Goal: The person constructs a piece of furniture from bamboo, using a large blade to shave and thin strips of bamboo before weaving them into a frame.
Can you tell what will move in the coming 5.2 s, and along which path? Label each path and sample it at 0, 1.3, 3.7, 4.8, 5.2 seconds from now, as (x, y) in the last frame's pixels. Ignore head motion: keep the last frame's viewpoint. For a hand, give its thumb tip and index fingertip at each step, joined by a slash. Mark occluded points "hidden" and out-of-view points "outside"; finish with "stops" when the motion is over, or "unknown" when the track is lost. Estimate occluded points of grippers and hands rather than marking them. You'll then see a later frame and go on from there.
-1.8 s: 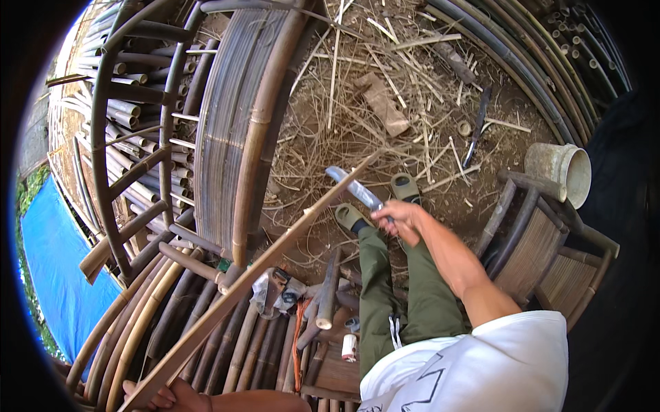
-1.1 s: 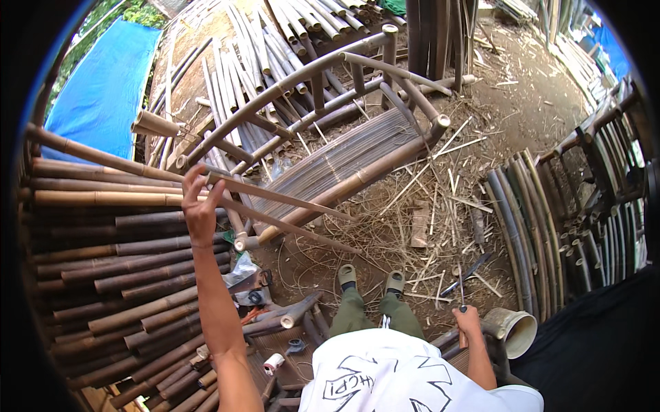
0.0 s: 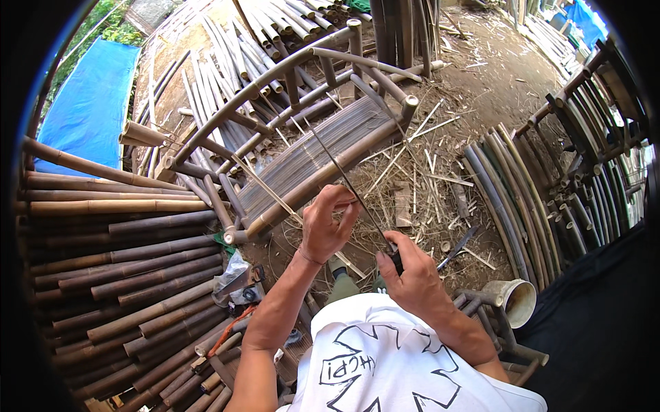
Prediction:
machete with wooden handle: (361, 201) (369, 199) (443, 272) (350, 226) (386, 239)
long flat bamboo slat: (340, 211) (361, 178) hidden (372, 196) (371, 195)
left hand: (356, 203)/(348, 190) (350, 170)/(351, 162) unknown
right hand: (379, 256)/(387, 235) (369, 219)/(379, 221) (433, 278)/(435, 283) (372, 241)/(373, 236) (389, 246)/(391, 251)

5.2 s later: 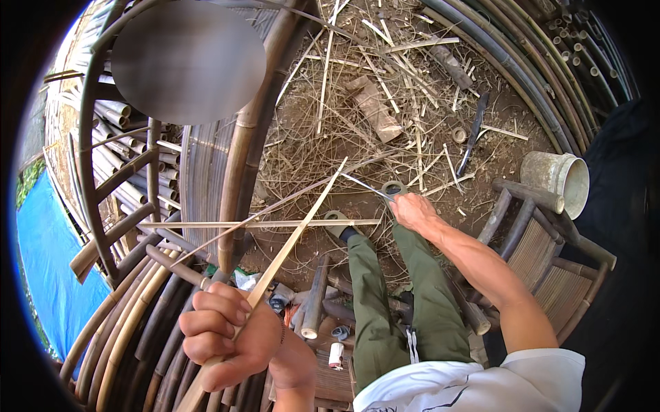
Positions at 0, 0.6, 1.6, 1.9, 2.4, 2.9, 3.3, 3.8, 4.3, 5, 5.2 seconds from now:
machete with wooden handle: (379, 193) (365, 181) outside hidden outside (145, 401) outside hidden outside hidden hidden
long flat bamboo slat: (289, 245) (304, 208) outside outside outside outside (216, 406) (218, 394) outside outside outside
left hand: (210, 402)/(228, 345) (196, 341)/(225, 303) outside/(296, 405) outside outside outside outside outside outside outside outside
right hand: (390, 204)/(396, 207) (373, 190)/(374, 187) outside/(205, 390) unknown

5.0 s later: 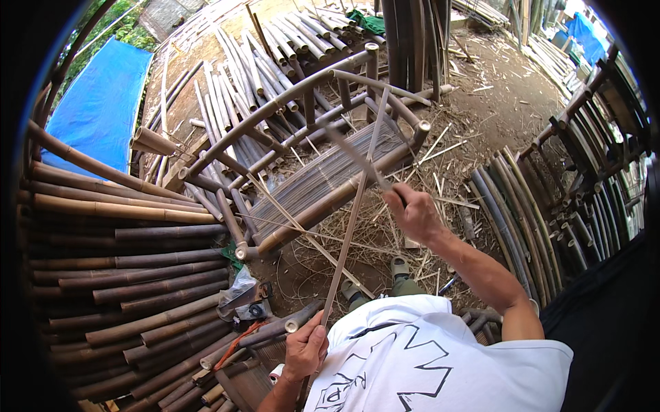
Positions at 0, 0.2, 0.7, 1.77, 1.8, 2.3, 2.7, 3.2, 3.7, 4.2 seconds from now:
machete with wooden handle: (373, 173) (378, 161) (441, 106) (401, 135) (404, 130) (331, 264) (356, 218) (421, 124) (361, 206) (420, 149)
long flat bamboo slat: (352, 221) (356, 227) (331, 235) (371, 242) (370, 245) (332, 226) (348, 232) (378, 248) (245, 239) (377, 206)
left hand: (322, 328)/(325, 310) (323, 331)/(327, 313) (306, 344)/(320, 330) (322, 353)/(343, 339) (321, 356)/(341, 343) (324, 276)/(335, 263) (338, 302)/(342, 279) (334, 358)/(341, 337) (280, 218)/(276, 199) (342, 285)/(337, 267)
right hand: (385, 207)/(391, 202) (391, 192)/(397, 193) (448, 132)/(448, 141) (415, 158)/(428, 160) (422, 150)/(433, 154) (355, 266)/(369, 249) (375, 223)/(390, 210) (434, 144)/(439, 149) (352, 215)/(351, 225) (402, 154)/(402, 165)

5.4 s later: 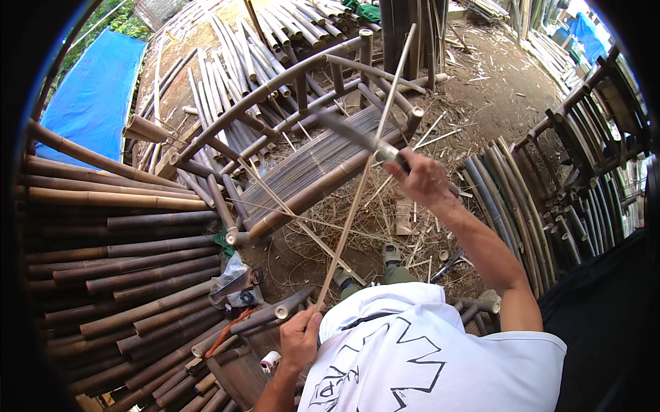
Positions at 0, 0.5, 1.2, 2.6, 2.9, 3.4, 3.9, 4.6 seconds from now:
machete with wooden handle: (379, 148) (420, 111) (498, 83) (462, 89) (456, 93) (457, 90) (345, 189) (382, 138)
long flat bamboo slat: (359, 191) (375, 196) (338, 197) (388, 184) (369, 191) (322, 182) (332, 188) (358, 177)
left hand: (318, 314)/(319, 303) (305, 344)/(307, 340) (278, 340)/(281, 341) (297, 340)/(305, 336) (277, 342)/(281, 351) (296, 312)/(297, 300) (326, 249)/(324, 232) (316, 310)/(314, 295)
right hand: (381, 182)/(396, 176) (430, 126)/(447, 134) (504, 99)/(509, 107) (461, 112)/(470, 122) (467, 114)/(479, 118) (463, 113)/(473, 118) (355, 213)/(375, 204) (394, 160)/(404, 160)

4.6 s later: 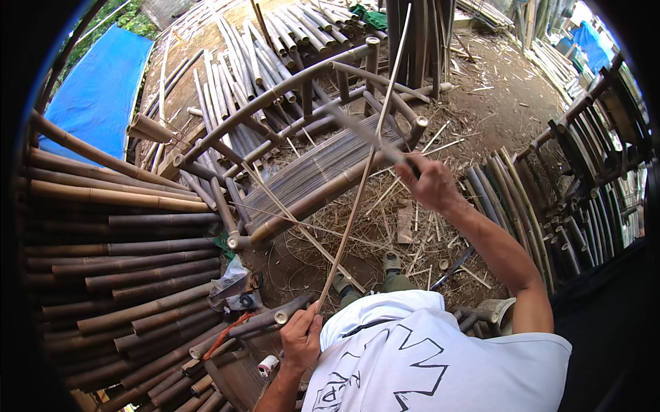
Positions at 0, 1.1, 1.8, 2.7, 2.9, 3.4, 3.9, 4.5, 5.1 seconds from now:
machete with wooden handle: (386, 147) (423, 110) (394, 137) (378, 175) (411, 116) (464, 93) (466, 109) (378, 112) (339, 114)
long flat bamboo slat: (361, 185) (338, 181) (362, 184) (362, 185) (379, 177) (392, 204) (394, 213) (309, 190) (317, 141)
left hand: (317, 316)/(316, 302) (310, 289)/(312, 273) (328, 304)/(333, 285) (347, 251)/(349, 230) (339, 292)/(341, 271) (314, 357)/(317, 346) (311, 328)/(310, 324) (250, 271)/(264, 277) (276, 204)/(288, 202)
right hand: (397, 170)/(407, 169) (438, 135)/(443, 139) (411, 163)/(425, 161) (388, 202)/(401, 189) (424, 142)/(434, 142) (479, 108)/(481, 120) (450, 102)/(446, 103) (365, 109)/(365, 120) (338, 129)/(358, 140)

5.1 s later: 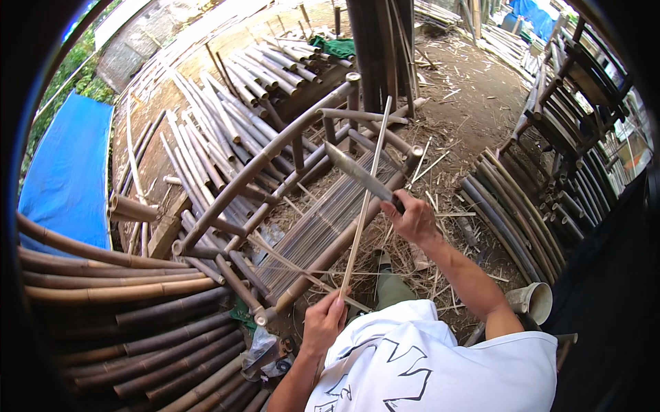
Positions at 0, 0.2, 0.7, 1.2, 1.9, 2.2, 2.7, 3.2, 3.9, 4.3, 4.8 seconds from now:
machete with wooden handle: (375, 186) (399, 147) (476, 128) (480, 134) (425, 134) (428, 128) (375, 144) (363, 168) (367, 171) (347, 175) (349, 190)
long flat bamboo slat: (361, 221) (375, 212) (389, 248) (363, 209) (348, 214) (350, 209) (325, 213) (320, 213) (316, 223) stops
left hand: (340, 300)/(348, 292) (348, 301)/(354, 292) (357, 245)/(357, 231) (346, 197)/(339, 206) (322, 203)/(318, 214) (324, 198)/(320, 208) (319, 200)/(315, 211) (312, 201)/(309, 206) (317, 223)/(303, 214) (321, 228)/(305, 219) (294, 225)/(286, 225)
right hand: (383, 206)/(397, 209) (411, 160)/(420, 167) (476, 124)/(467, 128) (472, 127)/(470, 133) (418, 119)/(418, 125) (421, 115)/(420, 121) (380, 160)/(381, 145) (365, 181)/(367, 170) (372, 180)/(372, 169) (361, 185)/(354, 175) (358, 203)/(353, 191)

